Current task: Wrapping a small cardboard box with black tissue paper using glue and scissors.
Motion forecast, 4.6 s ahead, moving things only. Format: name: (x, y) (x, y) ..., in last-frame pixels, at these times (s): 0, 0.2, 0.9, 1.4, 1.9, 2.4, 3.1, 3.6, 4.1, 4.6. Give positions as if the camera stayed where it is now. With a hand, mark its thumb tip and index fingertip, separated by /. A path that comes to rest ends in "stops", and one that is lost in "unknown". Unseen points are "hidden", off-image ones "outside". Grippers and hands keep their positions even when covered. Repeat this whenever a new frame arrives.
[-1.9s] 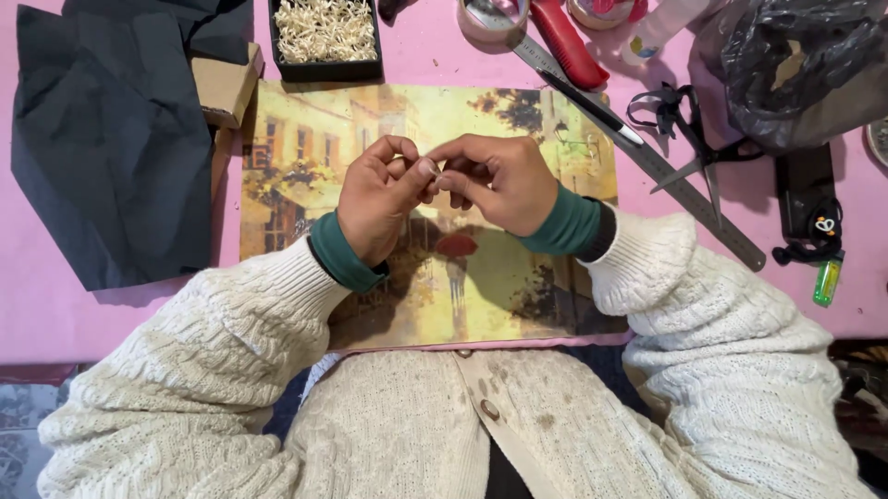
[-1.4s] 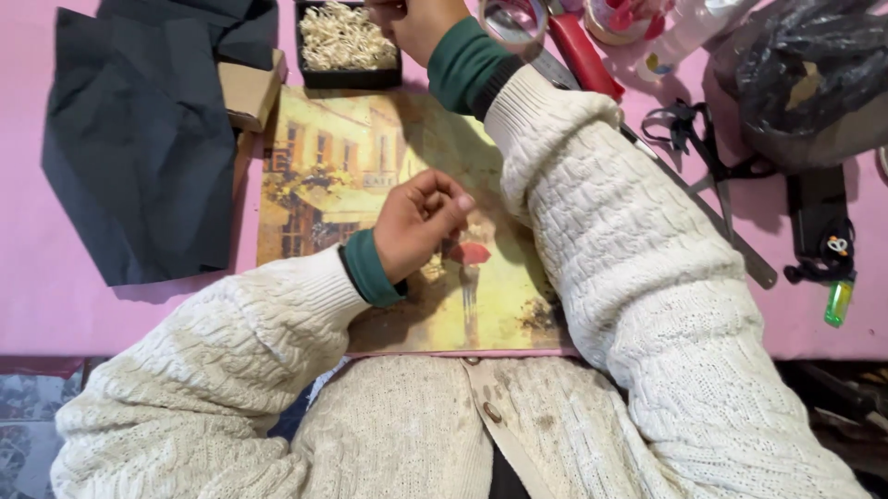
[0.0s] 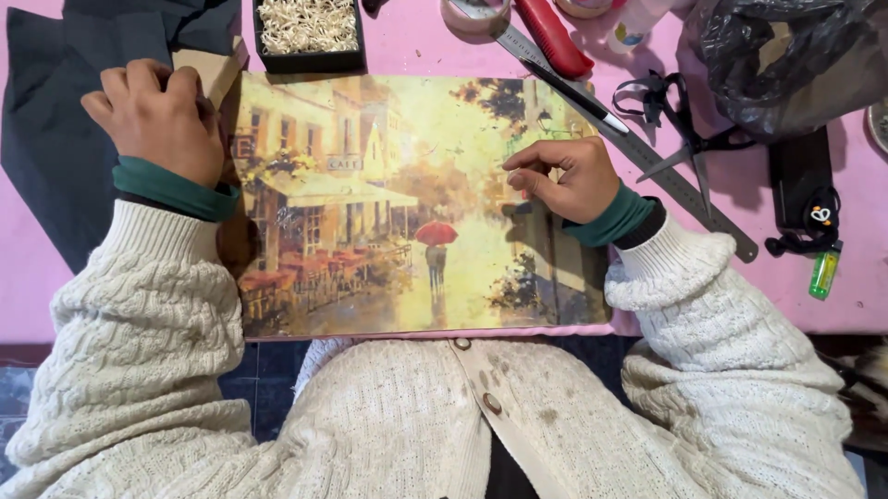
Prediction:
small plain cardboard box: (211, 72) (190, 37) (474, 189) (459, 222) (485, 187) (378, 162) (378, 162) (378, 162) (378, 162) hidden
large black tissue paper sheet: (62, 125) (62, 125) (62, 125) (62, 125) (83, 127) (406, 103) (463, 165) (443, 173) (460, 146) (464, 156)
left hand: (193, 102)/(188, 85) (136, 66)/(137, 37) (424, 173)/(419, 162) (212, 212)/(119, 178) (57, 233)/(30, 205) (288, 148)/(289, 90) (411, 223)/(434, 196) (352, 156)/(433, 146) (437, 220)/(456, 159) (443, 198)/(441, 145)
right hand: (512, 179)/(509, 169) (512, 183)/(507, 169) (498, 203)/(496, 146) (504, 199)/(503, 183) (513, 191)/(513, 185) (515, 169)/(479, 150) (484, 224)/(475, 171) (473, 202)/(487, 192) (509, 163)/(515, 155) (532, 143)/(542, 143)

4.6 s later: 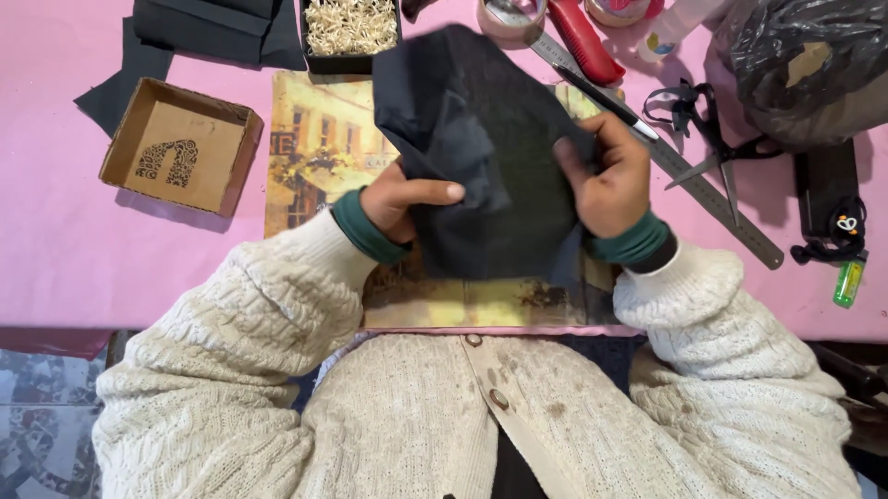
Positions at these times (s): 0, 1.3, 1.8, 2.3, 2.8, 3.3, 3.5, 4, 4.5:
large black tissue paper sheet: (486, 155) (491, 117) (503, 104) (485, 189) (494, 188) (480, 184) (474, 183) (445, 177) (345, 208)
left hand: (463, 198)/(462, 145) (380, 154)/(405, 101) (347, 113)/(322, 99) (350, 171)/(306, 117) (336, 179)/(342, 152) (303, 162)/(277, 130) (294, 167)/(277, 141) (224, 164)/(239, 151) (134, 162)/(146, 148)
right hand: (554, 144)/(564, 144) (600, 98)/(601, 97) (647, 101)/(653, 97) (630, 170)/(633, 161) (637, 164)/(638, 161) (632, 167)/(636, 163) (635, 175)/(640, 176) (644, 174)/(650, 171) (539, 207)/(531, 201)

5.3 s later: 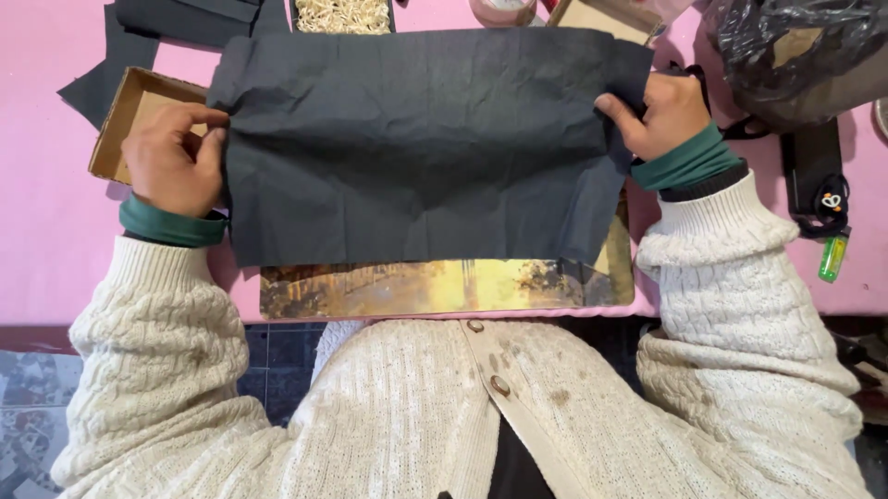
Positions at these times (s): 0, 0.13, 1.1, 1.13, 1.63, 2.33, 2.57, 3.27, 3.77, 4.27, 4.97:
small plain cardboard box: (605, 19) (597, 27) (513, 178) (514, 177) (517, 172) (518, 170) (516, 169) (509, 173) (532, 159) stops
larger cardboard box with printed code: (142, 118) (142, 118) (142, 118) (142, 118) (142, 118) (142, 118) (142, 118) (294, 132) (348, 152) stops
large black tissue paper sheet: (427, 147) (431, 159) (416, 174) (416, 175) (413, 172) (418, 176) (418, 176) (418, 176) (418, 176) (424, 171) (456, 158)
left hand: (214, 136)/(218, 121) (229, 146)/(233, 129) (229, 154)/(234, 133) (228, 154)/(234, 133) (221, 153)/(223, 131) (203, 147)/(200, 112) (107, 152)/(73, 146) (201, 168)/(205, 186) (242, 179)/(223, 191) (247, 163)/(238, 172) (279, 154)/(242, 131)
right hand: (603, 96)/(617, 88) (597, 119)/(627, 97) (538, 232)/(556, 229) (539, 230)/(556, 227) (545, 219)/(553, 217) (545, 219)/(554, 211) (542, 221)/(553, 210) (535, 232)/(553, 214) (625, 176)/(639, 166) (626, 158)/(632, 164) (638, 154)/(647, 154)

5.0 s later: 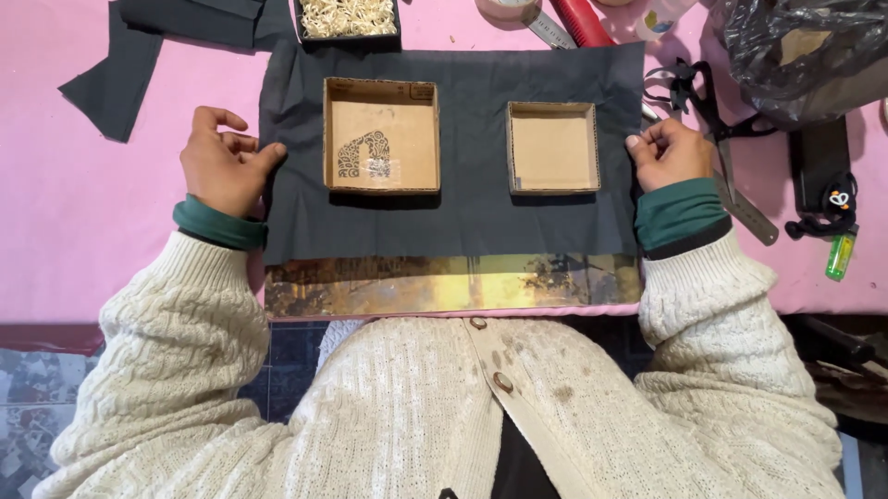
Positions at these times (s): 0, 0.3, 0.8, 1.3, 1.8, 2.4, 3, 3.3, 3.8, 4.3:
small plain cardboard box: (552, 147) (552, 147) (552, 155) (546, 162) (549, 161) (556, 159) (557, 156) (548, 164) stops
larger cardboard box with printed code: (382, 136) (382, 136) (379, 153) (366, 158) (364, 158) (364, 158) stops
left hand: (272, 150)/(234, 127) (373, 191)/(371, 170) (374, 206)/(365, 206) (361, 205)/(356, 212) (361, 207)/(352, 213) (361, 207)/(350, 212) (361, 209)/(349, 213) (360, 210)/(350, 213) (275, 158)/(250, 153) (289, 155)/(278, 155)
right hand: (636, 146)/(646, 147) (579, 199)/(584, 173) (564, 197)/(560, 200) (560, 204)/(556, 206) (556, 203)/(553, 205) (566, 202)/(565, 205) (568, 199)/(565, 202) (560, 204)/(559, 208) stops

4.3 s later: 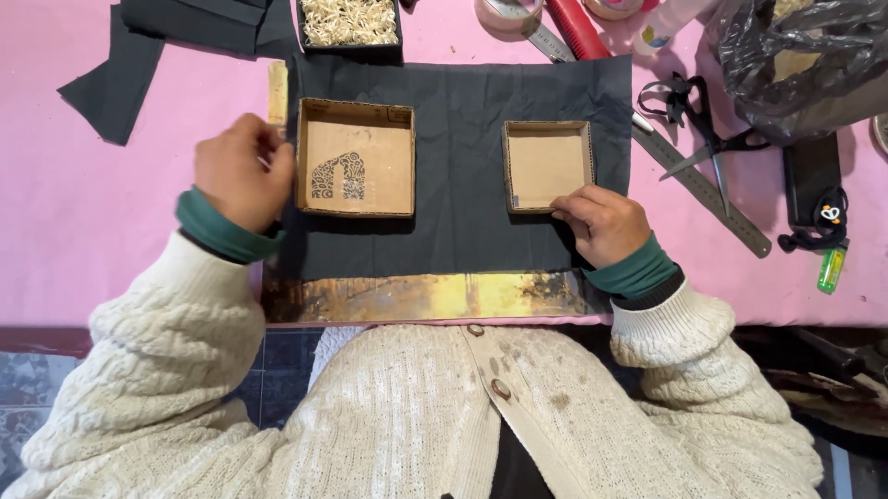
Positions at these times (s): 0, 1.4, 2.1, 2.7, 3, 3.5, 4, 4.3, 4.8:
left hand: (288, 152)/(277, 151) (305, 172)/(284, 160) (310, 157)/(292, 158) (304, 153)/(289, 156) (303, 159)/(293, 155) (330, 170)/(308, 158) (306, 144)/(298, 133) (298, 160)/(287, 159) (273, 155)/(250, 153)
right hand: (564, 205)/(556, 208) (566, 202)/(558, 206) (567, 203)/(557, 206) (567, 203)/(556, 206) (565, 204)/(556, 206) (562, 204)/(555, 206) (556, 206)/(555, 206) (562, 203)/(555, 205) (581, 214)/(582, 188)

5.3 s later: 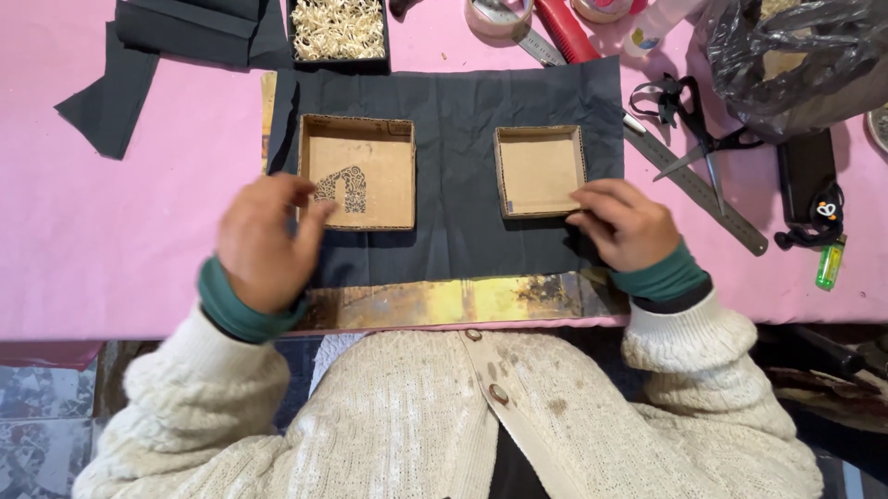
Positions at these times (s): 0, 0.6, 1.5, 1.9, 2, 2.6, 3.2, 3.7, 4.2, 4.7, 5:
left hand: (332, 201)/(315, 191) (472, 256)/(485, 224) (547, 212)/(550, 181) (558, 194)/(546, 179) (559, 194)/(546, 178) (561, 191)/(549, 177) (562, 191)/(549, 177) (560, 192)/(550, 176) (558, 191)/(548, 176) (566, 193)/(559, 171) (569, 196)/(565, 173)
right hand: (576, 210)/(577, 200) (537, 221)/(527, 192) (603, 184)/(620, 182) (607, 177)/(617, 179) (600, 174)/(611, 174) (607, 155)/(608, 139) (575, 154)/(581, 108) (585, 141)/(589, 138) (606, 200)/(623, 171) (616, 205)/(630, 179) (615, 207)/(626, 183)

